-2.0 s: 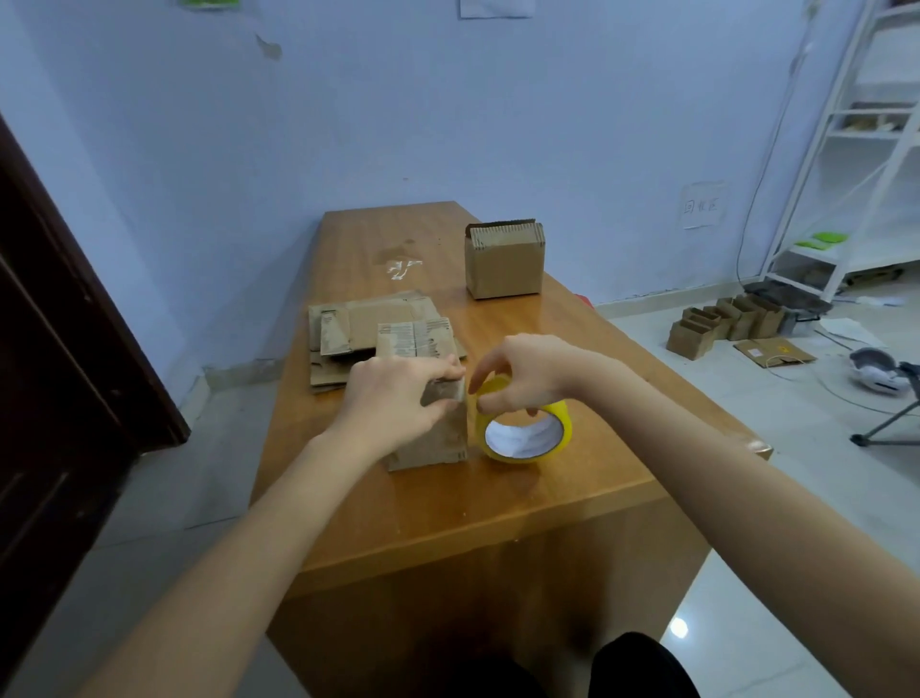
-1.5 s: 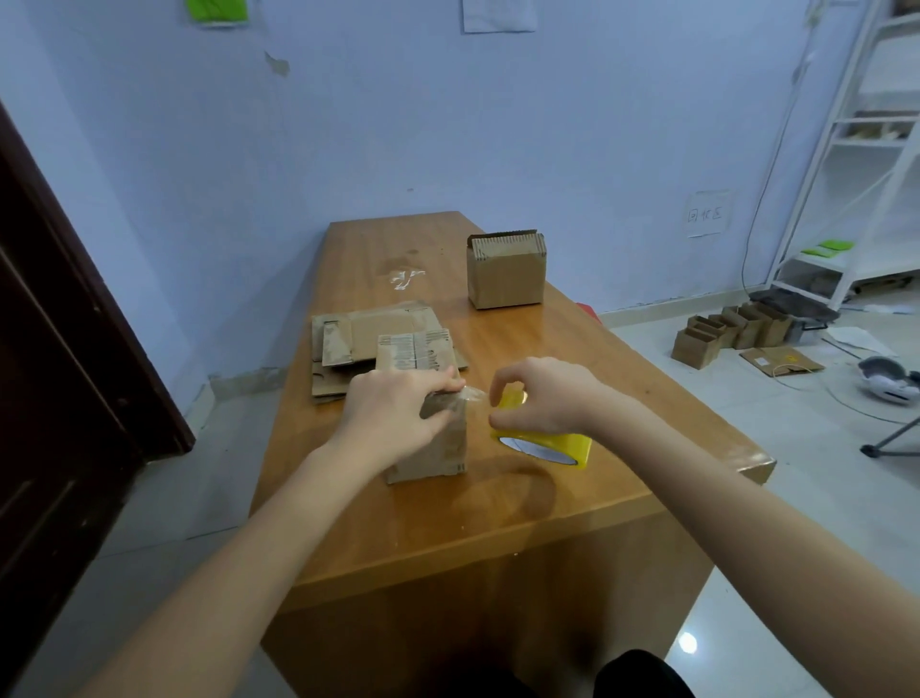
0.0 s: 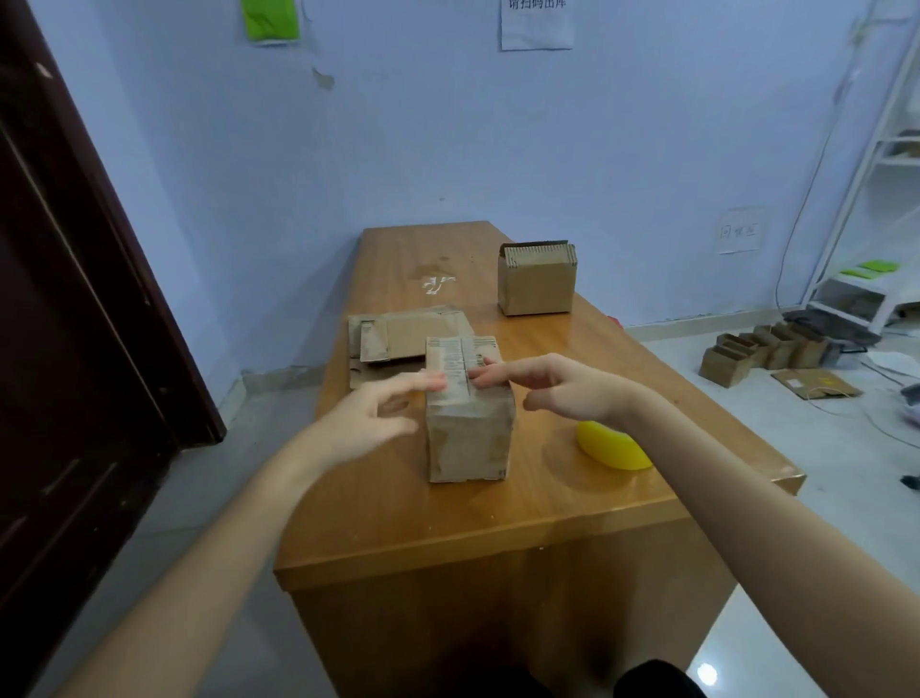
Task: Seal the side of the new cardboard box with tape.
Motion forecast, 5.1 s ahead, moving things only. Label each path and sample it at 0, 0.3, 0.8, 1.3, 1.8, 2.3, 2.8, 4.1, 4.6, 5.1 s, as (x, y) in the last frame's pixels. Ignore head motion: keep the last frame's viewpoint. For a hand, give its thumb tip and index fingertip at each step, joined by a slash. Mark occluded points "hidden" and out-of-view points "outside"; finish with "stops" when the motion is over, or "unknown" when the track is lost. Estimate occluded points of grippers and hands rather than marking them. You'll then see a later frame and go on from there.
small cardboard box with printed top flaps: (469, 410) (461, 419) (460, 422) (461, 422) (461, 424) (462, 423) (459, 423) (464, 422) (469, 423) (458, 431)
left hand: (417, 425)/(454, 383) (427, 436)/(449, 398) (434, 436)/(442, 400) (434, 426)/(442, 402) (436, 424)/(443, 405) (433, 418)/(444, 394) (439, 412)/(445, 417) (427, 418)/(436, 398) (448, 414)/(439, 407) (402, 369)/(400, 387)
right hand: (528, 403)/(470, 382) (512, 427)/(469, 405) (493, 438)/(474, 406) (494, 426)/(477, 406) (492, 411)/(473, 407) (495, 414)/(477, 412) (490, 409)/(480, 415) (497, 419)/(474, 412) (473, 347)/(462, 344) (511, 394)/(517, 386)

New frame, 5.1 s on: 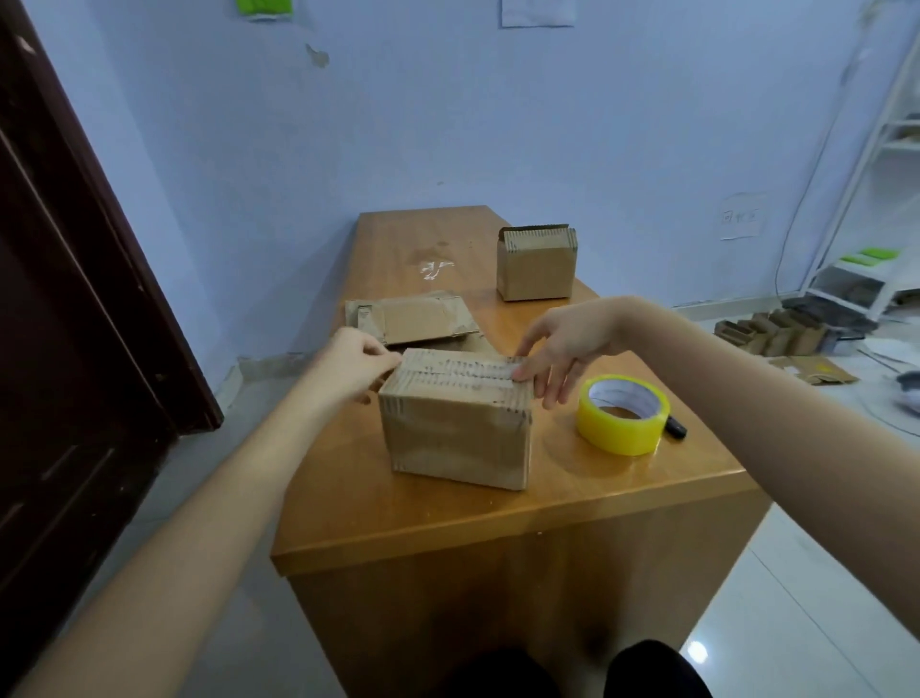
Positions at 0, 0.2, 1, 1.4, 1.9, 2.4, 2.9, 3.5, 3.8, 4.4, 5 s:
small cardboard box with printed top flaps: (457, 417) (473, 413) (469, 411) (485, 411) (487, 429) stops
yellow tape roll: (622, 414) (622, 414) (620, 421) (611, 399) (633, 377) (603, 392) (587, 388) (599, 395) (589, 376) (637, 369) (551, 403)
left hand: (400, 355)/(398, 373) (449, 340)/(439, 348) (478, 417)/(474, 357) (502, 378)/(503, 331) (561, 344)/(553, 335) (525, 350)/(533, 357) (500, 338)/(517, 357) (522, 352)/(525, 367) (495, 344)/(509, 350) (515, 323)/(528, 342) (466, 351)/(448, 356)
right hand: (511, 380)/(517, 372) (490, 390)/(542, 407) (560, 392)/(591, 355) (581, 439)/(606, 357) (615, 431)/(609, 314) (593, 454)/(593, 319) (580, 441)/(589, 327) (592, 444)/(601, 326) (571, 405)/(600, 334) (629, 355)/(669, 376) (529, 360)/(576, 396)

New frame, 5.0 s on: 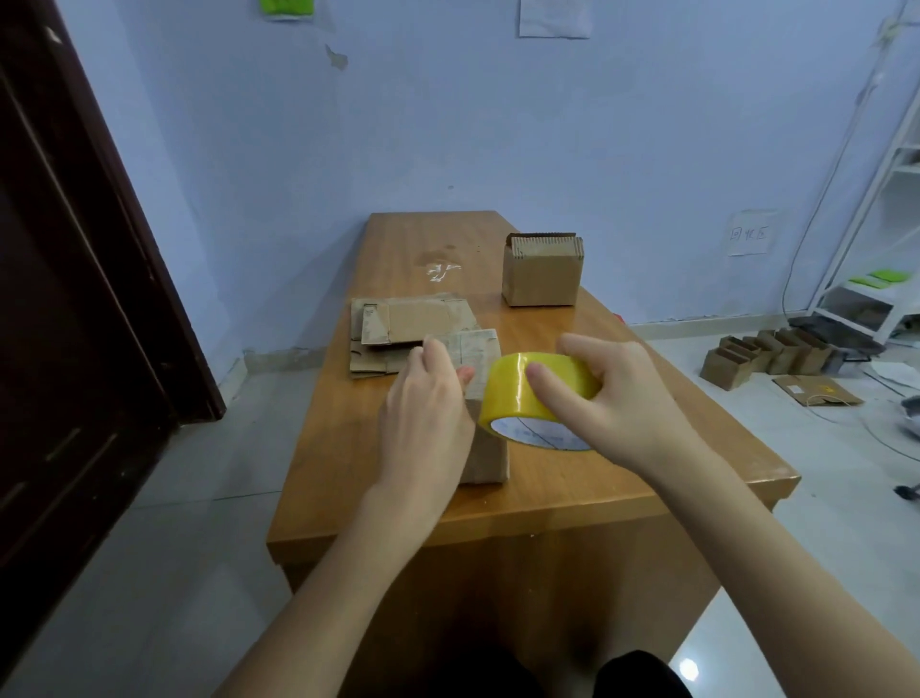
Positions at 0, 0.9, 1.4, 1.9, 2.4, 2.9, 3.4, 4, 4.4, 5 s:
small cardboard box with printed top flaps: (476, 407) (476, 407) (476, 407) (476, 407) (476, 407) (476, 407) (468, 406) (468, 407) (443, 404) (446, 401)
yellow tape roll: (543, 402) (578, 409) (579, 421) (576, 424) (573, 393) (558, 422) (542, 427) (553, 438) (527, 439) (518, 434)
left hand: (467, 351)/(449, 355) (421, 298)/(399, 326) (404, 340)/(392, 366) (369, 336)/(354, 358) (374, 363)/(375, 388) (403, 396)/(408, 418) (417, 402)/(424, 403) (424, 444)/(424, 455) (406, 413)/(398, 390) (481, 405)/(467, 345)
right hand: (527, 363)/(571, 400) (568, 356)/(617, 411) (559, 367)/(585, 399) (548, 398)/(609, 433) (530, 370)/(581, 380) (519, 401)/(553, 406) (502, 403)/(534, 418) (506, 404)/(534, 418) (483, 404)/(520, 423) (477, 399)/(516, 421)

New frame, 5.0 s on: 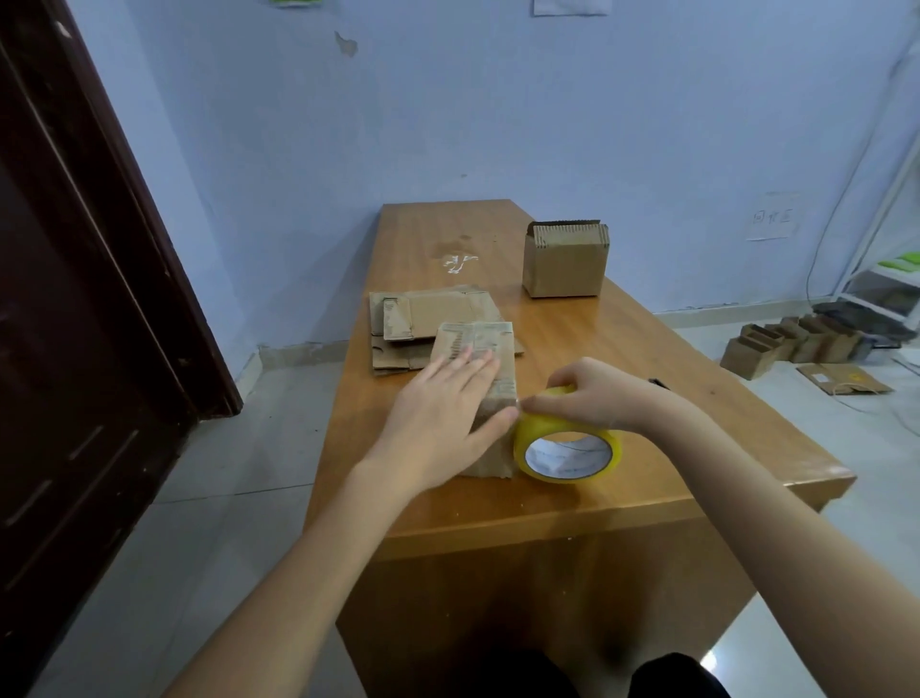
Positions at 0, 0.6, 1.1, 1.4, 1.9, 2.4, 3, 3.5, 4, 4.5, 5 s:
yellow tape roll: (566, 436) (587, 411) (587, 411) (587, 411) (575, 432) (591, 425) (596, 429) (585, 438) (599, 445) (605, 438) (614, 428)
left hand: (520, 403)/(501, 340) (500, 425)/(494, 340) (510, 427)/(496, 333) (514, 431)/(498, 335) (516, 430)/(521, 338) (510, 430)/(521, 342) (513, 432)/(523, 341) (512, 420)/(518, 344) (504, 432)/(515, 344) (514, 423)/(517, 340) (517, 430)/(510, 340)
right hand: (513, 396)/(553, 419) (477, 419)/(479, 352) (523, 349)/(506, 349) (571, 347)/(526, 338) (561, 379)/(595, 424) (559, 377)/(593, 405) (531, 384)/(554, 382) (517, 394)/(538, 388) (534, 396)/(551, 381) (535, 368)/(576, 404) (506, 344)/(487, 334)

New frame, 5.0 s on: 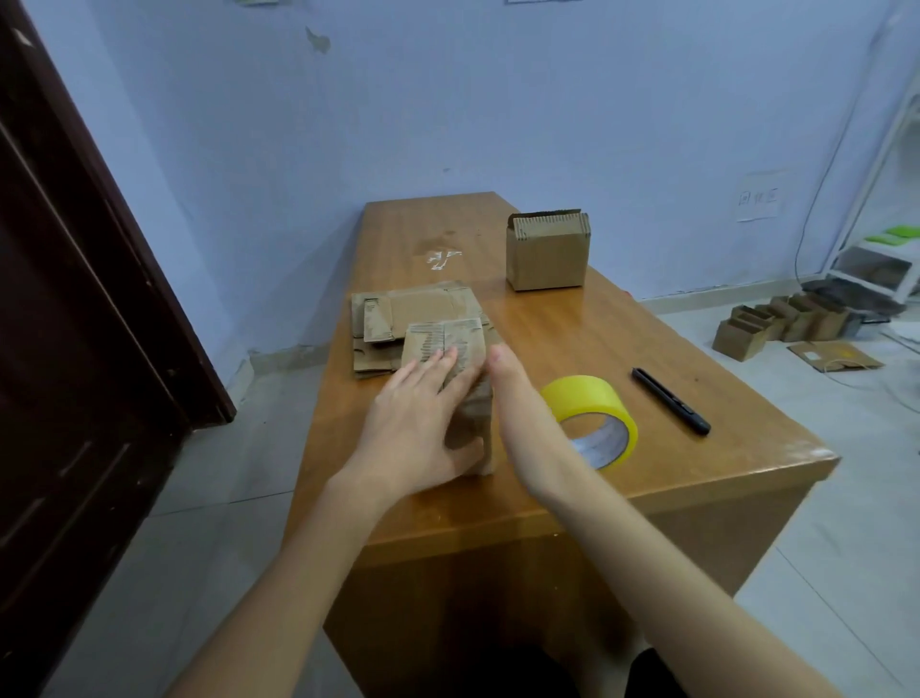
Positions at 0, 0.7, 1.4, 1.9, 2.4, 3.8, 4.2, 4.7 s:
black pen-shaped cutter: (670, 400) (670, 400) (665, 390) (583, 378) (554, 404) (696, 368) (681, 389) hidden
left hand: (494, 430)/(484, 339) (498, 424)/(486, 342) (510, 404)/(480, 360) (490, 409)/(485, 346) (481, 398)/(484, 346) stops
right hand: (473, 344)/(460, 333) (509, 357)/(502, 335) (672, 394)/(679, 385) (579, 382)/(549, 389) (543, 396)/(531, 412) (676, 375)/(694, 370) (677, 391)/(696, 393) (648, 349)/(696, 358)

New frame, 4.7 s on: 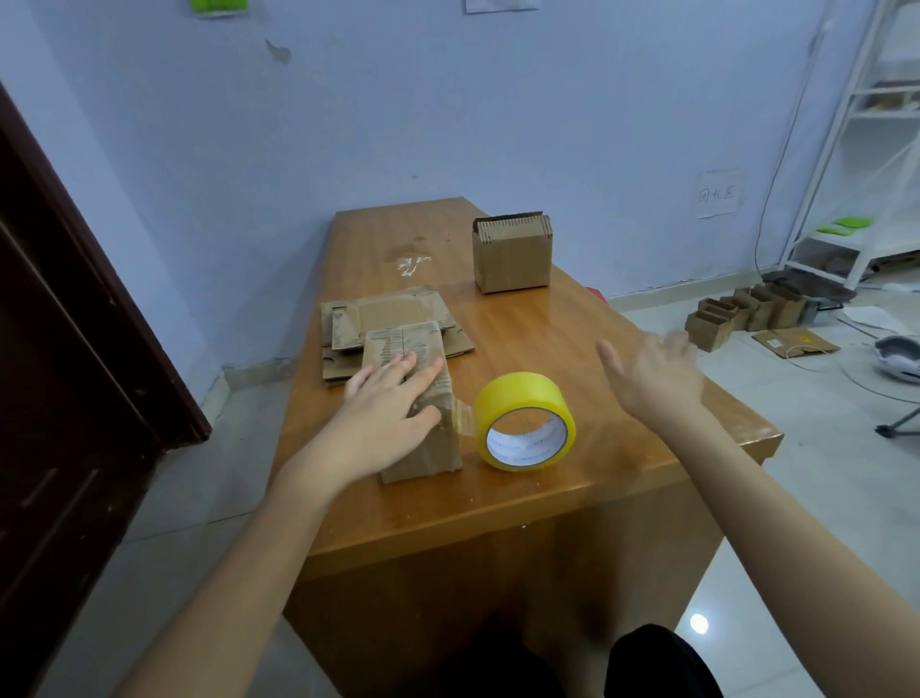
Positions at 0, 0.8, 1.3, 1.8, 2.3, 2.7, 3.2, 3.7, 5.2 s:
yellow tape roll: (525, 420) (535, 430) (607, 418) (600, 405) (558, 421) stops
left hand: (436, 397)/(445, 345) (437, 386)/(442, 346) (440, 388)/(444, 344) (463, 422)/(461, 340) (370, 422)/(416, 366) (384, 439)/(414, 389) (396, 434)/(407, 395) (402, 430)/(407, 398) (410, 406)/(399, 416)
right hand: (603, 342)/(649, 348) (479, 407)/(480, 400) (552, 381)/(561, 374) (542, 417)/(547, 382) (477, 406)/(440, 386) (474, 414)/(455, 390) (464, 412)/(458, 392) (468, 408)/(456, 398) (460, 407)/(491, 427)

